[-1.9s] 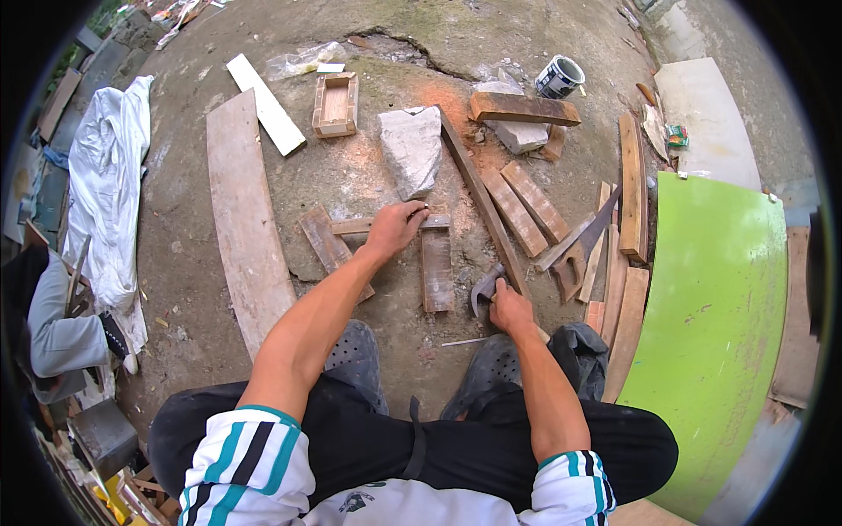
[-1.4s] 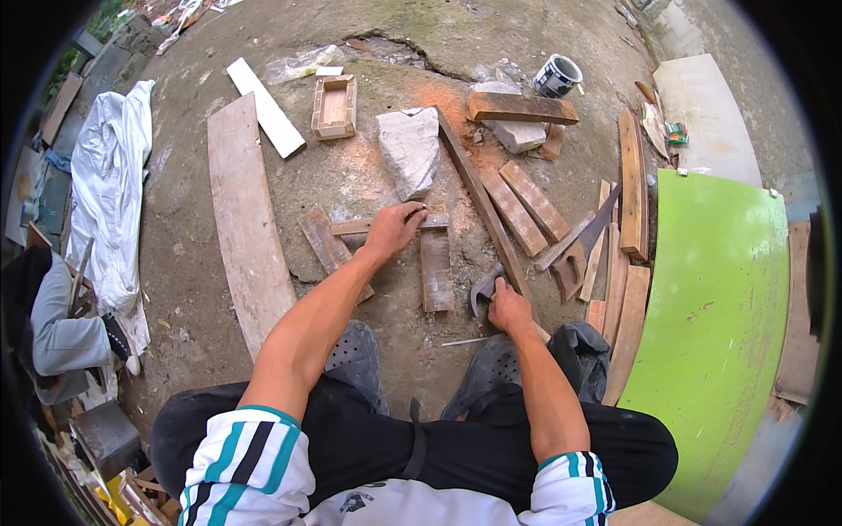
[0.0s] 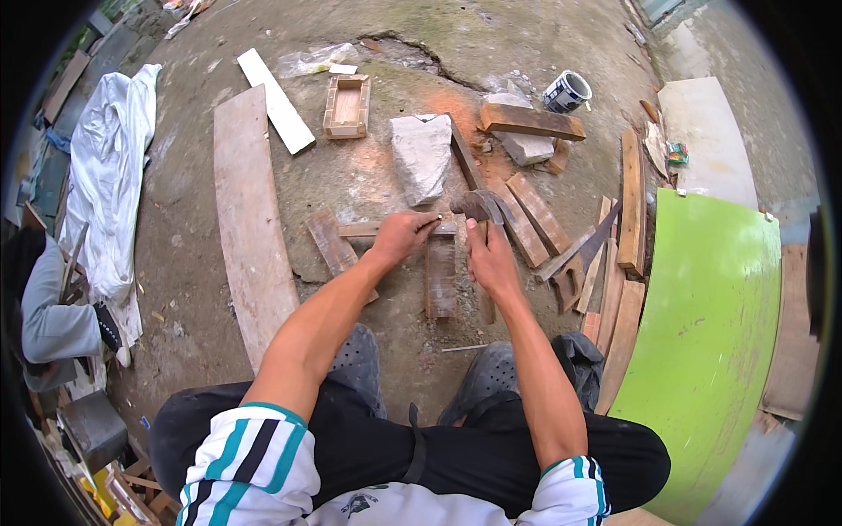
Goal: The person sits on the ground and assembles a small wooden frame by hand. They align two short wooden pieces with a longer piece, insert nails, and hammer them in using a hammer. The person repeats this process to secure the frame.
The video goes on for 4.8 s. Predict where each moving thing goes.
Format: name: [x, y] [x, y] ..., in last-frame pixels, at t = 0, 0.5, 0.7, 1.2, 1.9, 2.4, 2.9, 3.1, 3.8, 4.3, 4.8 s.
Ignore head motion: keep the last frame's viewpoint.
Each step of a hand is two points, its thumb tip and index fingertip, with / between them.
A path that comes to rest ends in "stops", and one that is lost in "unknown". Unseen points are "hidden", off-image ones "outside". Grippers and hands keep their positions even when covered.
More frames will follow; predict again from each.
claw hammer with wooden handle: [483, 237] [477, 231] [468, 239] [471, 240] [475, 238] [482, 222] [496, 215] [466, 241] [500, 235] [485, 251] [455, 248]
left hand: [436, 225]/[435, 217] [434, 229]/[437, 221] [432, 231]/[437, 221] [435, 230]/[439, 221] [431, 239]/[430, 214] [400, 238]/[401, 225] [399, 230]/[400, 229] stops
right hand: [468, 225]/[471, 237] [460, 216]/[469, 235] [452, 226]/[462, 239] [455, 225]/[469, 230] [458, 222]/[471, 231] [459, 213]/[471, 218] [469, 201]/[476, 212] [456, 229]/[464, 237] [465, 225]/[468, 233] [467, 235]/[476, 235] [447, 234]/[457, 239]

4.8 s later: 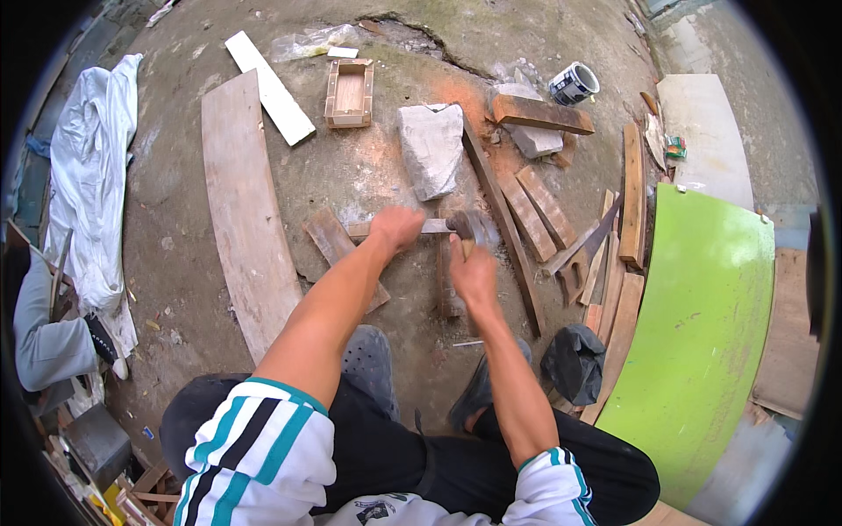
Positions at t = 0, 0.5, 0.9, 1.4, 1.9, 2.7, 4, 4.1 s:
claw hammer with wooden handle: [468, 247] [486, 239] [462, 248] [488, 244] [494, 232] [466, 244] stops
right hand: [462, 234]/[469, 238] [475, 226]/[482, 240] [450, 240]/[466, 248] [474, 237]/[480, 253] [473, 236]/[475, 253] [458, 250]/[458, 258] [457, 254]/[464, 270] [458, 252]/[464, 268]

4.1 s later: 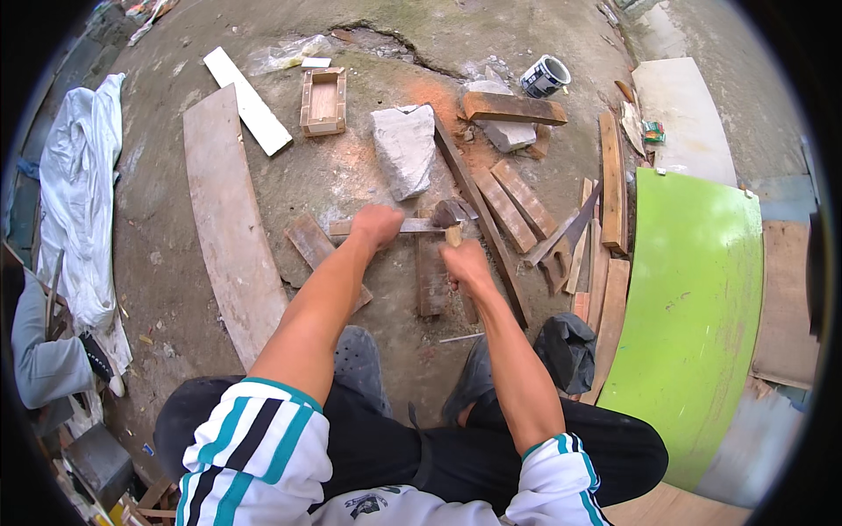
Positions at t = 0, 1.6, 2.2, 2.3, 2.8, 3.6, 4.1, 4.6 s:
claw hammer with wooden handle: [454, 237] [494, 295] stops
narrow wooden crosspiece strip: [389, 226] [380, 153] [349, 162] [346, 162] [352, 175] [388, 178] [398, 222] [389, 214]
short brown wooden block: [432, 267] [457, 168] [420, 181] [418, 180] [414, 194] [454, 212] [448, 254] [436, 252]
short brown wooden block: [322, 256] [322, 256] [322, 256] [322, 256] [322, 256] [322, 256] [330, 257] [344, 264]
left hand: [387, 224]/[389, 224] [421, 191]/[394, 149] [355, 178]/[354, 150] [354, 178]/[354, 150] [362, 188]/[353, 152] [346, 175]/[319, 152] [344, 246]/[295, 241] [362, 253]/[321, 228]
right hand: [442, 247]/[449, 263] [422, 177]/[456, 127] [390, 189]/[420, 145] [389, 192]/[420, 149] [389, 208]/[423, 173] [432, 212]/[460, 187] [431, 249]/[460, 230] [418, 245]/[443, 232]

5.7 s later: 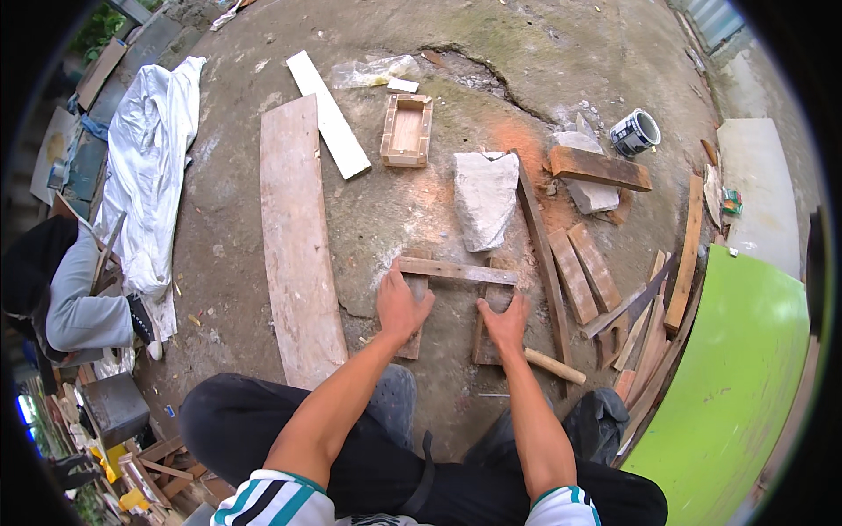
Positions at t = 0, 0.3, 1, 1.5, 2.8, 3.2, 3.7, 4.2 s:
claw hammer with wooden handle: [539, 360] [539, 360] [544, 361] [558, 375] [571, 388] stops
narrow wooden crosspiece strip: [457, 271] [459, 273] [465, 268] [465, 268] [479, 279] stops
short brown wooden block: [495, 312] [496, 315] [498, 313] [498, 313] [514, 322] stops
short brown wooden block: [410, 306] [412, 307] [414, 306] [418, 305] [436, 312] stops
left hand: [428, 294]/[393, 258] [431, 295]/[397, 260] [433, 291]/[398, 255] [440, 291]/[409, 255] [455, 298]/[422, 262] stops
right hand: [481, 303]/[514, 288] [483, 305]/[519, 291] [525, 327]/[536, 321] [556, 354]/[563, 368] [504, 311]/[542, 281] stops

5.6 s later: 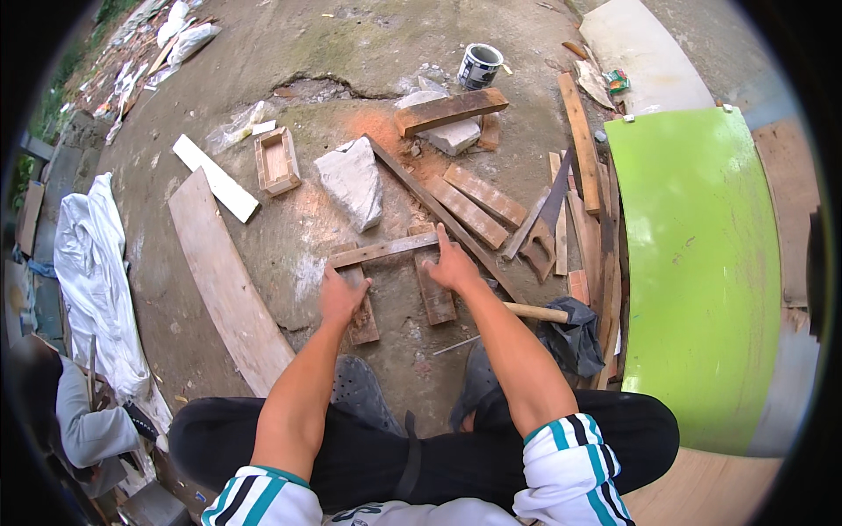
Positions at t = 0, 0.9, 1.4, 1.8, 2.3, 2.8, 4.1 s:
narrow wooden crosspiece strip: [383, 249] [368, 254] [369, 260] [376, 261] [386, 262] stops
left hand: [369, 281]/[327, 263] [325, 270]/[312, 266] [333, 274]/[327, 279] [343, 279]/[339, 283] [345, 276]/[339, 280] [344, 278]/[339, 282] [344, 271]/[339, 275]
right hand: [427, 266]/[443, 226] [405, 239]/[411, 220] [388, 267]/[373, 252] [396, 267]/[382, 251] [433, 253]/[451, 253] [431, 252]/[444, 249] [423, 284]/[447, 237]

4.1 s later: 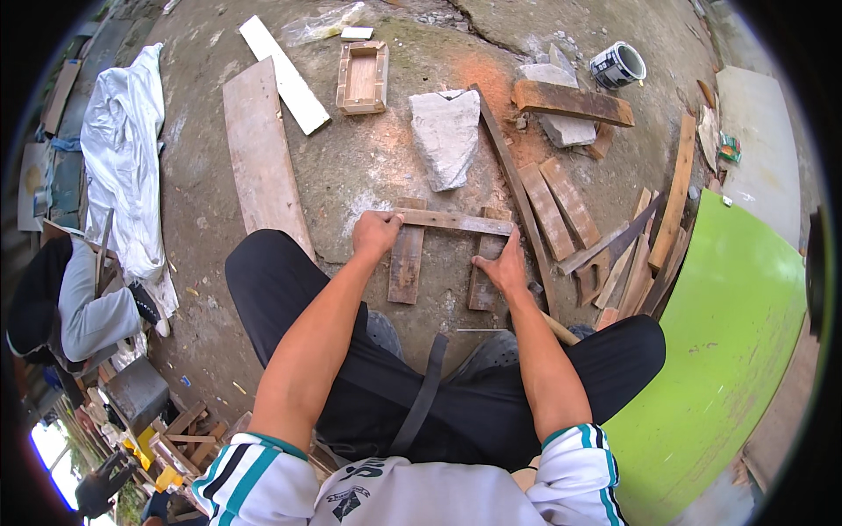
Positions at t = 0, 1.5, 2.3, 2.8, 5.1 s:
black plastic bag of nails: [580, 333] [580, 333] [563, 361] [566, 363] [594, 365]
few small steel nails: hidden hidden hidden [543, 359] [553, 258]
left hand: [402, 218]/[395, 217] [511, 242]/[513, 220] [546, 368]/[551, 365] [548, 345]/[577, 339] [541, 222]/[547, 206]
right hand: [475, 260]/[517, 222] [613, 261]/[612, 260] [509, 369]/[513, 360] [546, 368]/[548, 367] [544, 269]/[549, 271]

